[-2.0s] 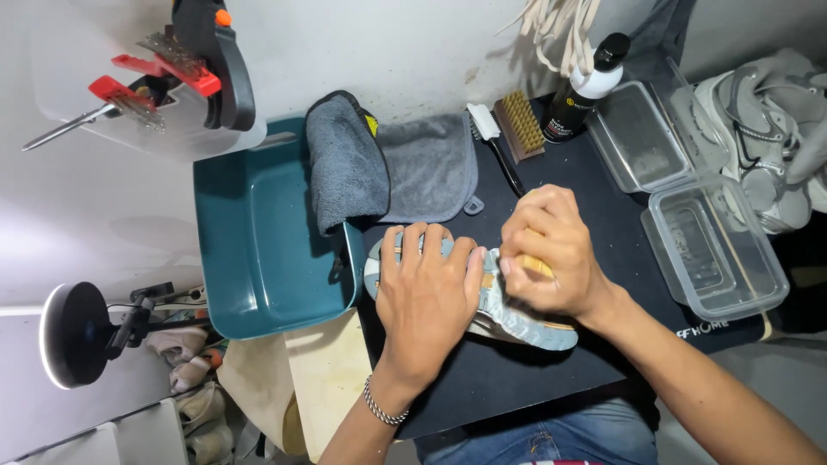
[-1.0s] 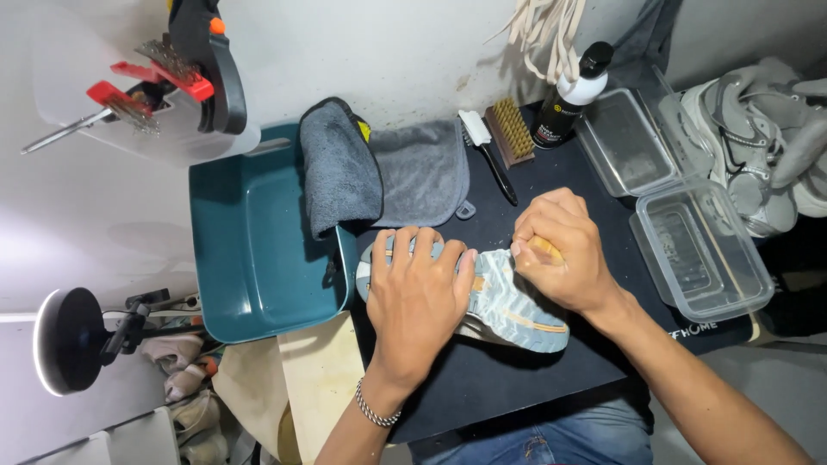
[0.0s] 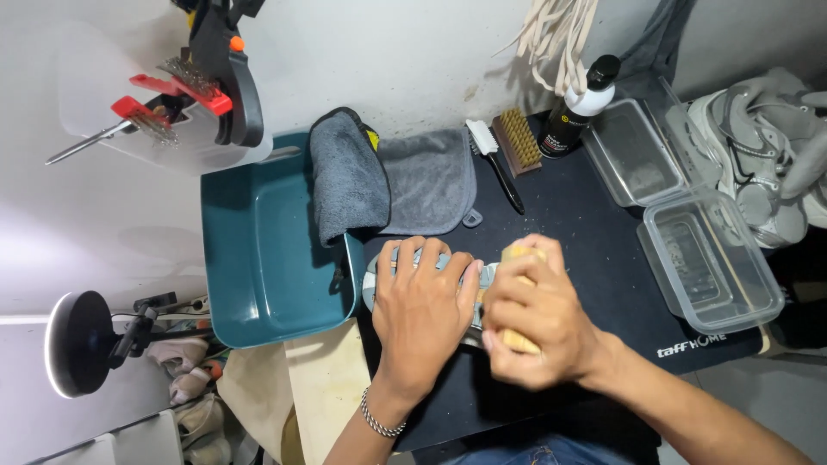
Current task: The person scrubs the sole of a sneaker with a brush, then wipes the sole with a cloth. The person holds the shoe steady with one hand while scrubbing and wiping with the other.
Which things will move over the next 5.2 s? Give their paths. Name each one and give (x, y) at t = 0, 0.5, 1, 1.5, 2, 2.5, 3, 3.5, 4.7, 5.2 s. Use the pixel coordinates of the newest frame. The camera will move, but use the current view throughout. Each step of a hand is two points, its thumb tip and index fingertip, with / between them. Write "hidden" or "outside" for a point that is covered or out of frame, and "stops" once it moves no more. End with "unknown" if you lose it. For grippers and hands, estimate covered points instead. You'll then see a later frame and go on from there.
wooden brush with blue bristles: (518, 300) (510, 316) (523, 283) (543, 249) (561, 253) (553, 269) (543, 315) (529, 338) (511, 285) (524, 322)
right hand: (486, 326)/(499, 331) (475, 355)/(487, 353) (493, 319)/(503, 317) (516, 255)/(520, 260) (534, 250)/(539, 265) (517, 282)/(525, 286) (502, 349)/(512, 347) (496, 379)/(509, 379) (470, 313)/(485, 314) (495, 358)/(503, 358)

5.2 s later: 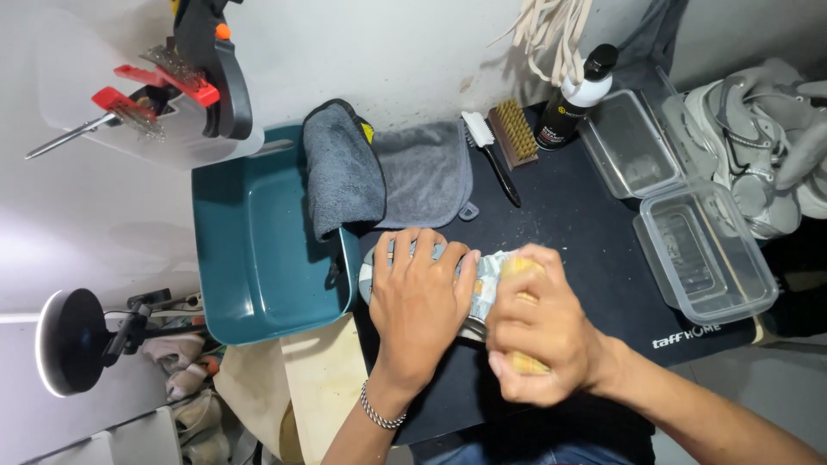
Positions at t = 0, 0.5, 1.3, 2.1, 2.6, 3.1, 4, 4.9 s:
wooden brush with blue bristles: (522, 316) (523, 296) (537, 336) (513, 311) (513, 283) (530, 261) (565, 245) (540, 250)
right hand: (493, 352)/(501, 352) (489, 330)/(501, 330) (499, 371)/(510, 369) (477, 355)/(495, 355) (479, 316)/(491, 316) (495, 276)/(503, 280) (583, 231)/(571, 252) (507, 260)/(517, 268)

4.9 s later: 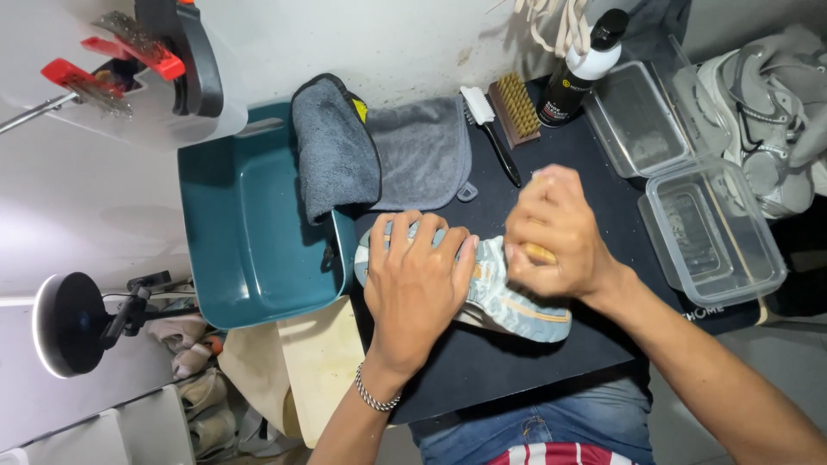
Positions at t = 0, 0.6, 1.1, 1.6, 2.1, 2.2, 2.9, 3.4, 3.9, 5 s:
wooden brush with blue bristles: (540, 232) (545, 220) (529, 228) (522, 256) (536, 286) (544, 261) (532, 295) (528, 288) (528, 287) (528, 220)
right hand: (506, 243)/(516, 252) (511, 231)/(520, 240) (496, 232)/(508, 242) (482, 273)/(494, 278) (488, 313)/(501, 318) (507, 278)/(519, 287) (491, 326)/(501, 331) (488, 323)/(502, 329) (488, 322)/(502, 326) (497, 223)/(508, 235)

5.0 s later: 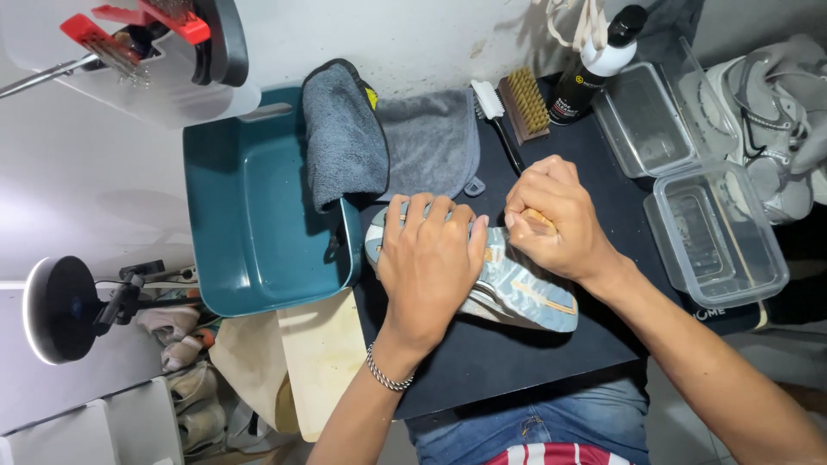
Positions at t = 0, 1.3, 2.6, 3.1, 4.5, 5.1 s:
wooden brush with blue bristles: (540, 213) (585, 182) (526, 267) (515, 294) (581, 274) (552, 296)
left hand: (485, 222)/(469, 223) (487, 230)/(473, 229) (482, 213)/(469, 222) (481, 216)/(468, 221) (506, 312)/(493, 233) (500, 320)/(495, 238)
right hand: (508, 216)/(519, 228) (628, 142)/(618, 162) (486, 306)/(495, 282) (480, 341)/(490, 316) (545, 295)/(563, 271) (524, 340)/(529, 313)

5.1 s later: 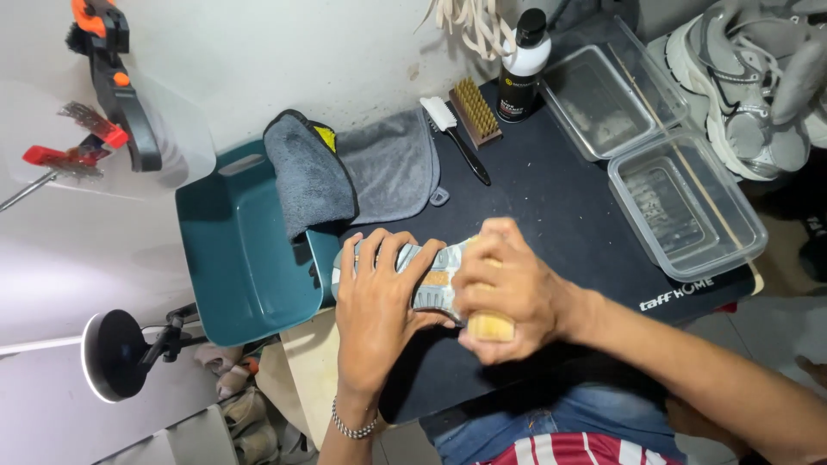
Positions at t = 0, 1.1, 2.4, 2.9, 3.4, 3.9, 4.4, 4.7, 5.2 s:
grey-blue sneaker: (443, 279) (438, 293) (433, 301) (429, 311) (423, 315) (444, 341) (450, 339) (452, 339) (444, 331)
wooden brush with blue bristles: (490, 294) (540, 167) (521, 179) stops
grey and yellow cloth: (310, 173) (310, 173) (310, 173) (309, 177) (306, 165) (430, 182) (436, 263) (468, 249) (508, 231)
left hand: (459, 321)/(435, 246) (429, 345)/(381, 298) (427, 347)/(380, 308) (428, 355)/(377, 318) (426, 357)/(373, 322) (427, 382)/(397, 332) (432, 377)/(403, 326) (433, 381)/(406, 324) (425, 368)/(392, 321)
right hand: (461, 339)/(468, 313) (548, 146)/(535, 162) (491, 182)/(486, 185) (306, 170)/(327, 179) (287, 175)/(293, 177) (448, 192)/(438, 190) (451, 273)/(477, 266) (480, 252)/(496, 256) (526, 250)/(502, 223)

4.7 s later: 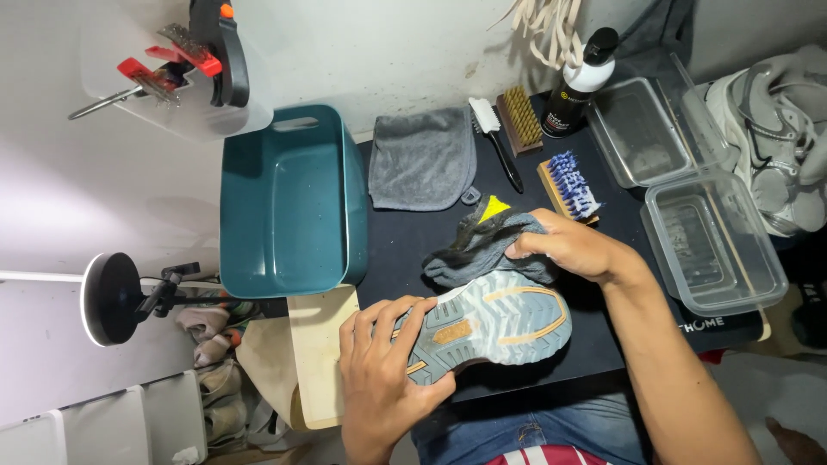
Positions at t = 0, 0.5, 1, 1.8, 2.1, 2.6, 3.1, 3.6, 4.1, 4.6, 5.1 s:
grey-blue sneaker: (473, 327) (467, 318) (431, 270) (428, 274) (435, 280) (449, 284) (428, 305) (447, 288) (448, 290) (448, 290) (441, 295)
grey and yellow cloth: (491, 248) (533, 236) (544, 253) (479, 355) (610, 273) (489, 231) (487, 286) (530, 223) (504, 218) (488, 226) (465, 238)
left hand: (447, 365)/(431, 306) (441, 352)/(418, 299) (435, 314)/(380, 273) (406, 326)/(379, 287) (432, 327)/(389, 281) (434, 320)/(414, 266) stops
right hand: (509, 250)/(524, 256) (555, 255)/(533, 226) (535, 280)/(532, 248) (483, 376)/(459, 327) (647, 285)/(649, 237) (496, 253)/(489, 237) (518, 314)/(478, 283) (540, 282)/(544, 233) (511, 220)/(574, 144) (496, 216)/(487, 209) (449, 277)/(458, 211)

